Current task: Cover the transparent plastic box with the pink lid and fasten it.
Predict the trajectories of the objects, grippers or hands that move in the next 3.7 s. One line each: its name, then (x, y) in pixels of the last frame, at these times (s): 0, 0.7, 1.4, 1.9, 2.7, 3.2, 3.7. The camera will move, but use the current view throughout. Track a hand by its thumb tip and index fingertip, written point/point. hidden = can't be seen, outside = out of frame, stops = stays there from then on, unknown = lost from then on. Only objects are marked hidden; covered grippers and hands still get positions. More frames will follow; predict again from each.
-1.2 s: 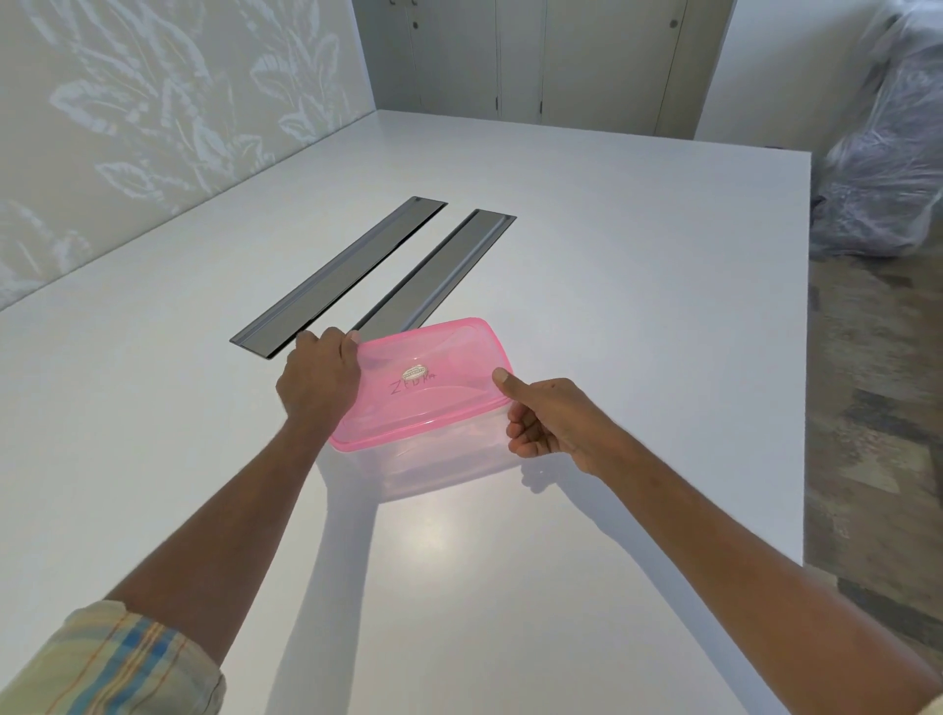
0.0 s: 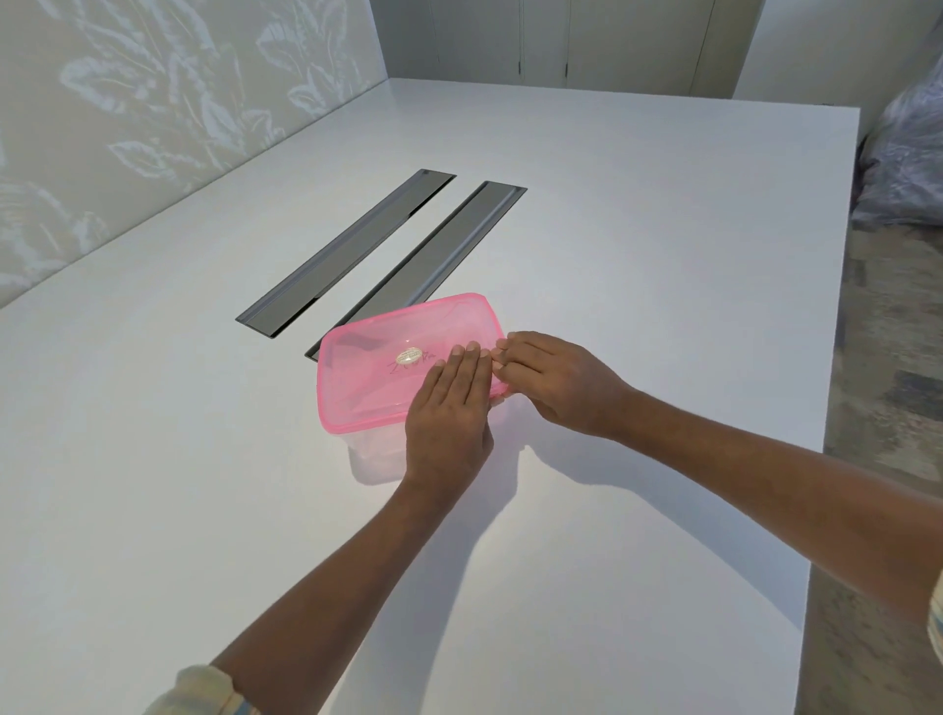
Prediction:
transparent plastic box: (413, 426) (425, 418) (437, 422) (440, 421) (427, 420) stops
left hand: (471, 394)/(474, 358) (344, 319)/(335, 333) (323, 331)/(323, 330) (319, 309)/(324, 340) (314, 351)/(336, 400) (315, 330)/(317, 356) (346, 303)/(337, 338)
right hand: (519, 369)/(503, 364) (438, 315)/(458, 288) (474, 283)/(469, 271) (452, 284)/(475, 300) (443, 316)/(476, 307) stops

